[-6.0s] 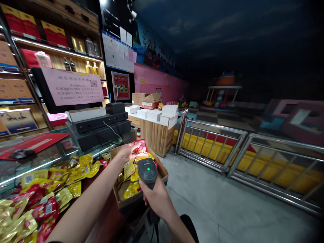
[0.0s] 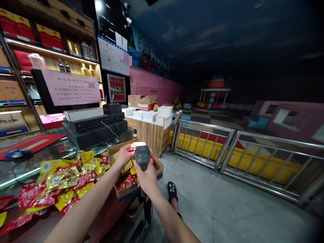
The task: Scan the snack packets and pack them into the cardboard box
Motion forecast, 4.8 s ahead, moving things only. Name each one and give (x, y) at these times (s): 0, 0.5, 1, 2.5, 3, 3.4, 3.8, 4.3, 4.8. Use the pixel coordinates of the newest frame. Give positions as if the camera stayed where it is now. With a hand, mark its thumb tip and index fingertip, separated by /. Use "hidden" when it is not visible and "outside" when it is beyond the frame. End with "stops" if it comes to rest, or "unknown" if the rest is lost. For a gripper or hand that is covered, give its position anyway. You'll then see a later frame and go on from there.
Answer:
handheld barcode scanner: (143, 157) (136, 161) (119, 177) (153, 167) (144, 171) (144, 170) (141, 172) (122, 179) (124, 180)
red snack packet: (138, 145) (128, 150) (128, 150) hidden hidden hidden hidden hidden hidden
yellow snack packet: hidden hidden hidden (140, 147) (138, 146) (138, 146) (133, 148) hidden hidden
left hand: (141, 153)/(138, 148) (128, 153)/(124, 147) (97, 191)/(98, 184) (141, 150)/(137, 146) (139, 148)/(136, 145) (139, 146)/(137, 143) (132, 148)/(130, 144) (102, 174)/(100, 171) (105, 179)/(98, 182)
right hand: (135, 162)/(137, 160) (127, 166)/(130, 165) (109, 184)/(113, 184) (143, 174)/(146, 169) (135, 179)/(137, 177) (136, 178)/(138, 178) (133, 180)/(136, 180) (112, 190)/(117, 189) (115, 190)/(119, 191)

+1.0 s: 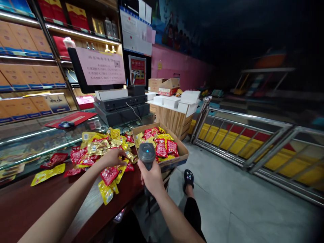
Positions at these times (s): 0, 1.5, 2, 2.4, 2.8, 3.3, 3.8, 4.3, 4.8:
handheld barcode scanner: (147, 155) (184, 152) (173, 153) (173, 153) (170, 154) (149, 157) (152, 158) (153, 154) (165, 149)
yellow snack packet: hidden (167, 129) (165, 129) (165, 129) (159, 130) hidden hidden hidden hidden
gold foil snack packet: hidden hidden hidden hidden hidden (130, 156) (131, 155) (125, 130) (163, 131)
left hand: (125, 163)/(126, 158) (170, 132)/(164, 129) (167, 131)/(162, 128) (167, 129)/(163, 126) (158, 130)/(155, 126) (129, 150)/(127, 147) (131, 155)/(126, 156) (129, 134)/(122, 135) (164, 135)/(156, 133)
right hand: (138, 159)/(141, 160) (173, 156)/(174, 152) (164, 159)/(164, 158) (164, 158)/(165, 159) (161, 160)/(164, 161) (141, 165)/(144, 165) (144, 166)/(146, 167) (145, 162)/(148, 162) (156, 156)/(158, 154)

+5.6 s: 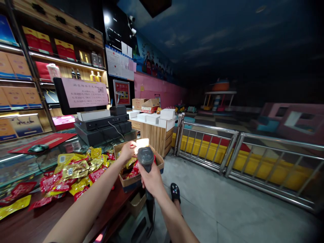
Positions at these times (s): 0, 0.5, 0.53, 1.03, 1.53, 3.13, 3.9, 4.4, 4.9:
handheld barcode scanner: (146, 158) (142, 160) (142, 161) (122, 172) (120, 177) (144, 165) (127, 169) (116, 172) (114, 170)
gold foil snack packet: (142, 143) (138, 145) (137, 146) (132, 157) (132, 157) hidden hidden hidden hidden
red snack packet: (105, 181) (105, 181) (105, 181) (105, 181) (109, 181) (139, 144) (133, 150) stops
red snack packet: hidden hidden hidden hidden hidden hidden hidden (95, 172) (100, 167)
left hand: (141, 149)/(138, 147) (137, 147)/(132, 147) (136, 147)/(131, 147) (107, 167)/(105, 165) (113, 183)/(109, 180) (143, 143)/(140, 144) (132, 142)/(129, 140) (106, 157)/(104, 156) (100, 171)/(100, 169)
right hand: (137, 163)/(140, 164) (134, 166)/(137, 167) (133, 167)/(137, 168) (114, 180)/(117, 179) (112, 186)/(116, 187) (137, 171)/(139, 172) unknown

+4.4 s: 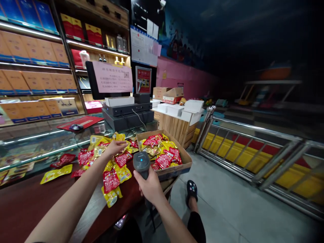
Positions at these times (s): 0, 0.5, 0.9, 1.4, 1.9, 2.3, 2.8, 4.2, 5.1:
handheld barcode scanner: (142, 163) (140, 161) (166, 147) (176, 146) (174, 148) (171, 152) (174, 152) (155, 157) (175, 149)
red snack packet: (123, 159) (126, 154) (150, 133) (169, 132) (166, 137) (164, 139) (166, 139) (154, 135) hidden
yellow snack packet: hidden hidden (131, 171) (131, 171) (131, 171) (131, 171) (131, 171) (133, 150) (165, 141)
left hand: (131, 145)/(128, 144) (124, 157)/(124, 155) (150, 141)/(146, 143) (169, 143)/(167, 137) (165, 146)/(164, 141) (163, 149)/(162, 145) (165, 149)/(163, 145) (131, 152)/(130, 149) (172, 144)/(169, 141)
right hand: (134, 171)/(137, 167) (132, 170)/(136, 166) (157, 152)/(159, 154) (167, 150)/(170, 154) (166, 151)/(168, 157) (164, 156)/(165, 161) (166, 155)/(167, 160) (147, 162)/(151, 166) (167, 153)/(169, 156)

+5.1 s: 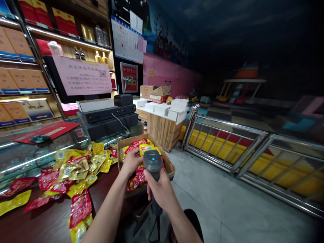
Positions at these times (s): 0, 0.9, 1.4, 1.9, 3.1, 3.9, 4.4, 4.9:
handheld barcode scanner: (153, 163) (152, 162) (113, 175) (94, 188) (148, 161) (150, 161) (145, 164) (110, 184)
yellow snack packet: (146, 149) (153, 151) (153, 151) (153, 151) hidden hidden hidden hidden
red snack packet: (80, 207) (80, 207) (80, 207) (78, 206) (139, 149) (142, 149) (129, 152) (128, 154)
left hand: (151, 157)/(149, 152) (143, 144)/(139, 140) (100, 168)/(98, 163) (82, 201)/(72, 195) (146, 153)/(141, 148) (146, 152)/(142, 148) (132, 149)/(129, 144) (91, 192)/(92, 181)
right hand: (143, 170)/(146, 172) (140, 169)/(145, 170) (100, 186)/(109, 185) (79, 203)/(90, 199) (138, 170)/(142, 171) (139, 169)/(144, 168) (134, 172)/(139, 172) (97, 200)/(106, 196)

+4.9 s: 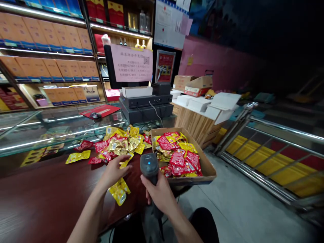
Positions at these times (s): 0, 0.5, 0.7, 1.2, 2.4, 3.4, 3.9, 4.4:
handheld barcode scanner: (149, 166) (154, 169) (162, 166) (187, 155) (194, 154) (147, 163) (139, 164) (156, 158)
yellow snack packet: (119, 192) (120, 191) (131, 170) (182, 137) (185, 138) (173, 147) stops
yellow snack packet: (126, 160) (126, 160) (126, 160) (126, 160) (126, 160) (126, 160) (127, 164) (138, 151)
left hand: (131, 167)/(132, 158) (121, 188)/(129, 181) (136, 165)/(134, 160) (183, 145)/(174, 136) (188, 146)/(184, 138) (125, 155)/(123, 154) (127, 164)/(121, 160) (144, 155)/(138, 149)
right hand: (140, 175)/(145, 175) (145, 177)/(150, 177) (152, 174)/(157, 175) (177, 161)/(179, 162) (182, 158)/(185, 160) (137, 170)/(142, 169) (131, 172)/(136, 169) (147, 166)/(151, 166)

